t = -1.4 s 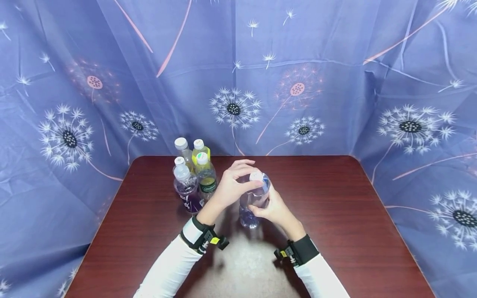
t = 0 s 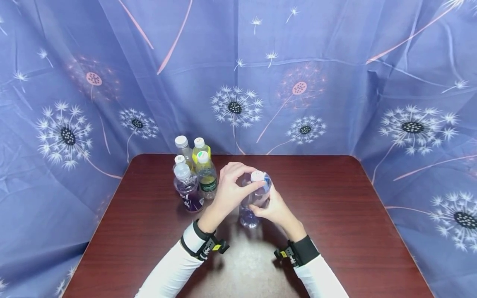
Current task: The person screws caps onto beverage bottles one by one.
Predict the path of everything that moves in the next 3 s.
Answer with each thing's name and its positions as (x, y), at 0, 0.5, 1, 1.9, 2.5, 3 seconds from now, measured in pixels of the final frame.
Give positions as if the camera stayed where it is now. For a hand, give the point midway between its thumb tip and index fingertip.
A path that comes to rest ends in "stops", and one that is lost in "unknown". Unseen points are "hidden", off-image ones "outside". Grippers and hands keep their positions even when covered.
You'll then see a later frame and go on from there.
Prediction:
clear purple-tinted plastic bottle: (253, 201) (253, 200) (254, 201) (247, 189) (234, 173) (226, 166)
white bottle cap: (257, 175) (257, 175) (257, 176) (251, 164) (235, 149) (226, 142)
left hand: (264, 179) (261, 177) (262, 176) (231, 200) (231, 207) (227, 207)
right hand: (256, 193) (256, 193) (259, 197) (252, 191) (239, 175) (231, 169)

